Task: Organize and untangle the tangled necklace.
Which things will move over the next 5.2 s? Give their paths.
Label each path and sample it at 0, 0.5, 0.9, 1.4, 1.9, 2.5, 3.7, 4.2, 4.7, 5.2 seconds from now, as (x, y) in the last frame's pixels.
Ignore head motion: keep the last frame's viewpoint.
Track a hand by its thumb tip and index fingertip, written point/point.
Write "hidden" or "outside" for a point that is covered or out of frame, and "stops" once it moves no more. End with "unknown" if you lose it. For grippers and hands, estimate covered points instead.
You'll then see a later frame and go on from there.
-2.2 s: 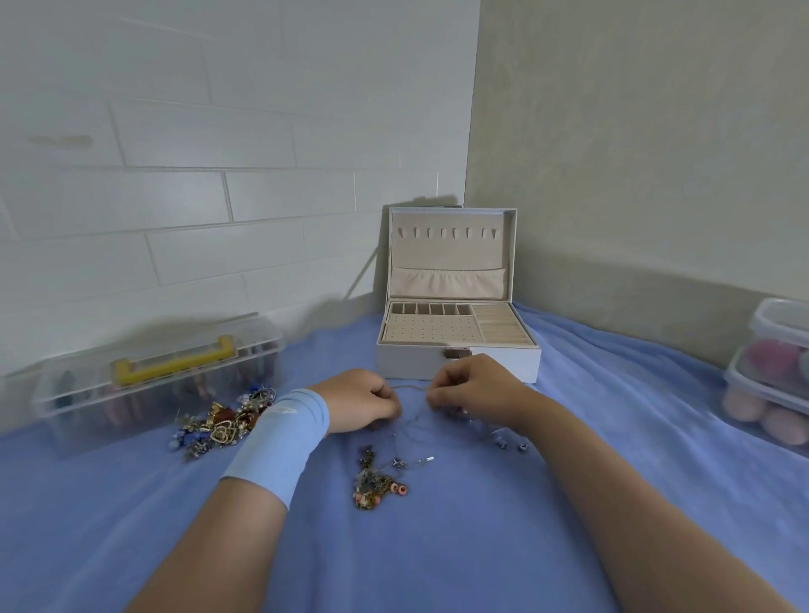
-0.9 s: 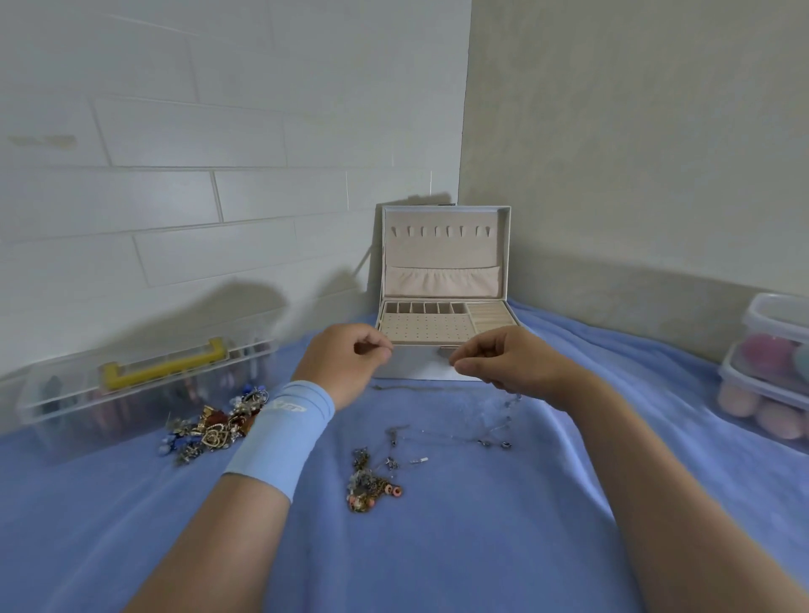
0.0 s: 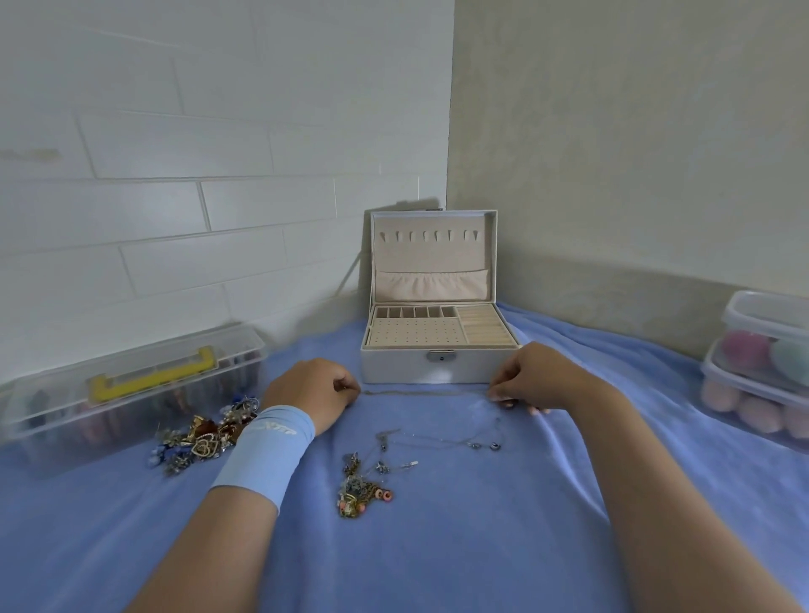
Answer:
thin silver chain necklace: (430, 397) (425, 401) (429, 401) (413, 400) stops
thin silver pendant necklace: (440, 441) (440, 441) (440, 441) (440, 441) (428, 429) (427, 436) (446, 408) (410, 365) (399, 360) (417, 373)
left hand: (352, 386)/(358, 397) (326, 382)/(332, 400) (356, 392)/(368, 385) (378, 384)/(382, 386) (362, 442)/(371, 434) (373, 425)/(382, 423) (416, 363)/(415, 365) (350, 315)/(332, 341) (335, 295)/(340, 312) (318, 341)/(320, 347)
right hand: (500, 396)/(506, 406) (495, 404)/(495, 404) (499, 406)/(502, 405) (455, 414)/(455, 412) (450, 417)/(455, 420) (444, 444)/(441, 434) (414, 351)/(422, 368) (427, 384)/(421, 383) (430, 386)/(425, 402) (471, 362)/(466, 380)

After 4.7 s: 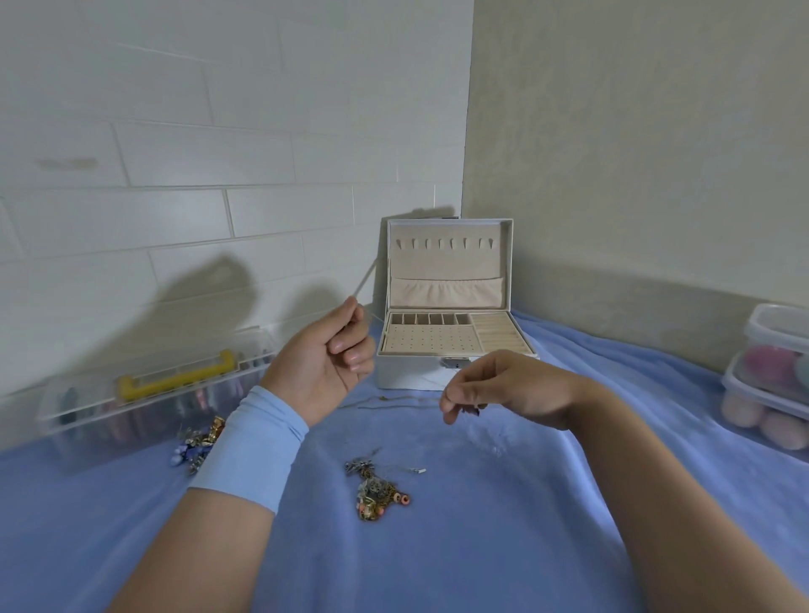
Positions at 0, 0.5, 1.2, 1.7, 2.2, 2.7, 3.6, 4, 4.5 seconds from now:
thin silver pendant necklace: (417, 367) (433, 380) (441, 421) (439, 417) hidden hidden hidden hidden hidden
tangled silver charm necklace: (362, 468) (362, 468) (362, 468) (362, 468) (360, 468) (358, 450) (357, 441) (357, 444) (354, 439)
left hand: (356, 302)/(361, 318) (336, 347)/(338, 352) (365, 397)/(378, 398) (374, 403)/(383, 408) (358, 455)/(360, 460) (343, 403)/(350, 413) (343, 383)/(349, 390) (337, 397)/(350, 392) (360, 408)/(361, 412)
right hand: (447, 394)/(442, 410) (488, 370)/(482, 388) (512, 427)/(512, 424) (511, 412)/(512, 415) (380, 454)/(370, 449) (376, 405)/(375, 406) (360, 424)/(373, 437) (367, 423)/(374, 429) (365, 421)/(361, 426)

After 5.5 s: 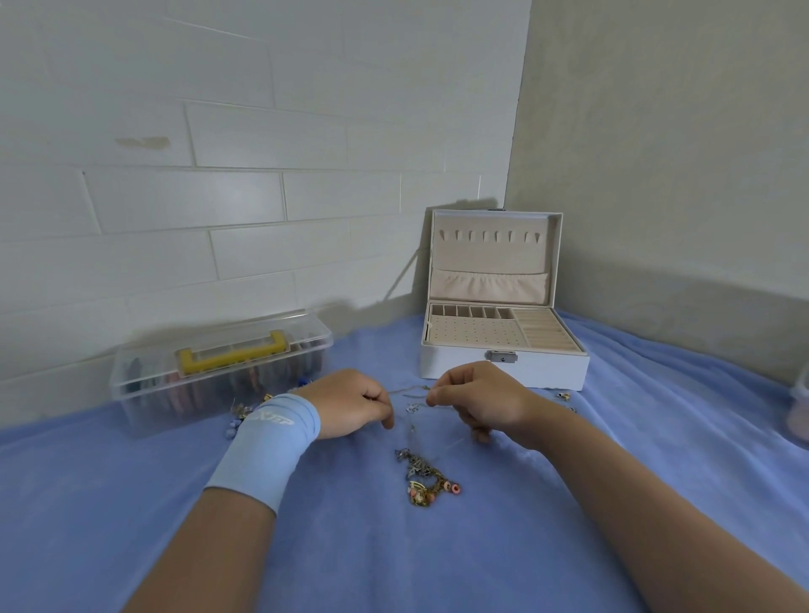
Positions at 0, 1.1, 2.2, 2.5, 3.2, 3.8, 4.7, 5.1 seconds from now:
tangled silver charm necklace: (412, 423) (426, 431) (439, 430) (441, 430) (422, 432) (403, 442) (396, 433) (430, 410)
left hand: (389, 403)/(394, 424) (430, 434)/(410, 433) (442, 435)/(432, 432) (437, 436)/(428, 435) (406, 407)/(418, 403) (384, 386)/(397, 390) (366, 400)/(378, 409) (433, 401)/(438, 401)
right hand: (430, 398)/(433, 408) (448, 413)/(447, 421) (460, 416)/(445, 425) (457, 413)/(453, 421) (446, 401)/(445, 408) (441, 393)/(439, 410) (454, 401)/(443, 390) (442, 391)/(436, 400)

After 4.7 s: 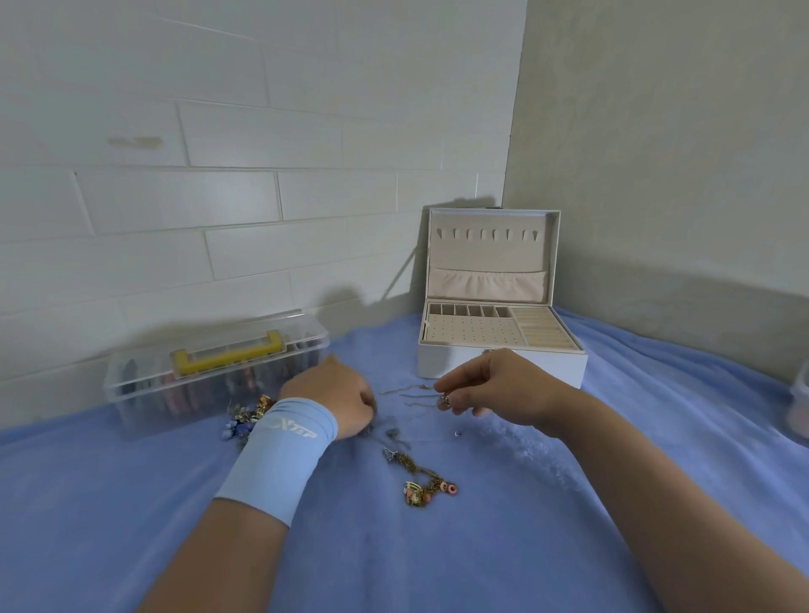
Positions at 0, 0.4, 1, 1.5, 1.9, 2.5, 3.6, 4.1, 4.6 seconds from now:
gold necklace with colored beads: (422, 488) (422, 488) (422, 488) (422, 488) (422, 488) (422, 488) (421, 494) (426, 487) (446, 495)
tangled silver charm necklace: (393, 432) (425, 410) (429, 408) (434, 400) (430, 401) (427, 401) (428, 436) stops
left hand: (363, 400)/(374, 408) (430, 400)/(435, 400) (422, 389)/(424, 400) (422, 389)/(427, 395) (415, 392)/(415, 393) (423, 410)/(435, 397) (413, 484)/(420, 466) (359, 470)/(354, 476) (409, 465)/(406, 465)
right hand: (451, 400)/(440, 389) (438, 390)/(433, 400) (442, 414)/(442, 421) (437, 392)/(436, 407) (440, 400)/(448, 417) (430, 400)/(436, 413) (440, 493)/(440, 489) (486, 496)/(488, 487) (478, 515)/(479, 502)

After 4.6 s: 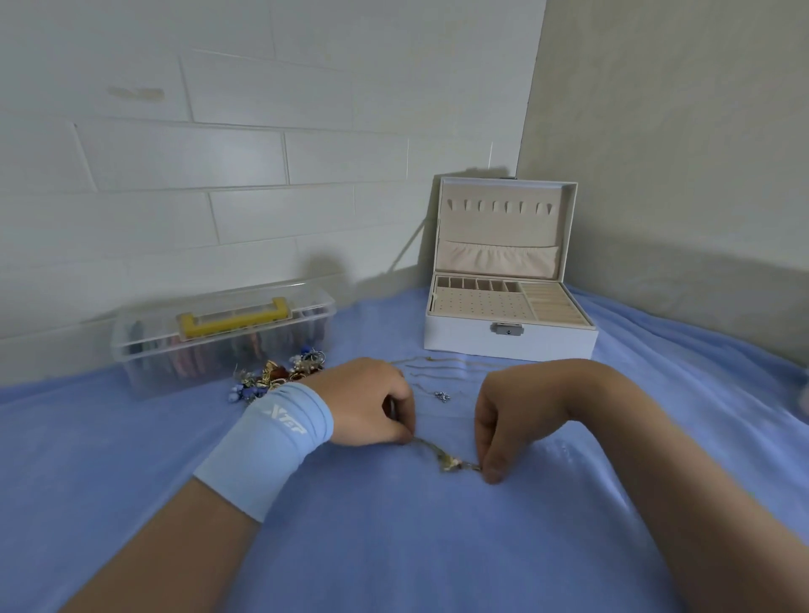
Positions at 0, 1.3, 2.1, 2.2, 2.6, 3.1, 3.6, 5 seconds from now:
gold necklace with colored beads: (450, 463) (460, 442) (467, 436) (472, 437) (467, 427) (460, 397) (453, 382) (473, 432)
left hand: (414, 432)/(411, 433) (444, 461)/(441, 458) (391, 486)/(394, 486) (379, 489)/(383, 492) (432, 453)/(430, 449) (435, 474)/(433, 475) (411, 512)/(411, 505) (363, 472)/(351, 472)
right hand: (482, 482)/(484, 470) (472, 439)/(466, 413) (474, 423)/(477, 432) (478, 426)/(481, 433) (469, 407)/(476, 413) (459, 367)/(464, 384) (458, 338)/(454, 355) (488, 430)/(501, 426)

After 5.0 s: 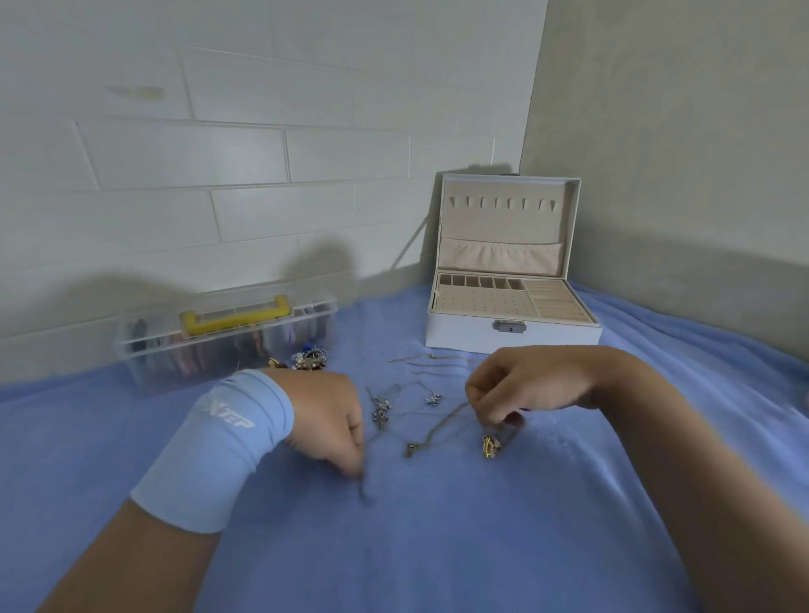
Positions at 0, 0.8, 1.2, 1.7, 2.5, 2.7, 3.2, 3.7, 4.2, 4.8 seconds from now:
gold necklace with colored beads: (474, 430) (477, 438) (482, 410) (498, 293) (468, 339) (474, 343) (493, 388) (594, 407) stops
tangled silver charm necklace: (386, 408) (386, 408) (386, 408) (386, 408) (386, 408) (386, 408) (386, 408) (386, 408) (382, 410) (355, 438)
dark chain with triangular pendant: (364, 484) (354, 467) (354, 467) (354, 467) (354, 467) (354, 467) (354, 467) (354, 467) (354, 467) (360, 472)
left hand: (363, 469)/(352, 469) (431, 414)/(428, 382) (432, 310)/(438, 331) (423, 205)/(434, 225) (376, 279)/(380, 291) (379, 306)/(387, 319) (399, 367)/(385, 377) (397, 353)/(405, 358) (383, 398)/(396, 394) (340, 462)/(334, 453)
right hand: (488, 428)/(502, 424) (430, 395)/(440, 411) (458, 330)/(479, 348) (489, 335)/(476, 366) (518, 334)/(527, 363) (546, 350)/(543, 373) (581, 411)/(595, 412) (533, 375)/(528, 378) (417, 414)/(405, 407) (366, 422)/(355, 423)

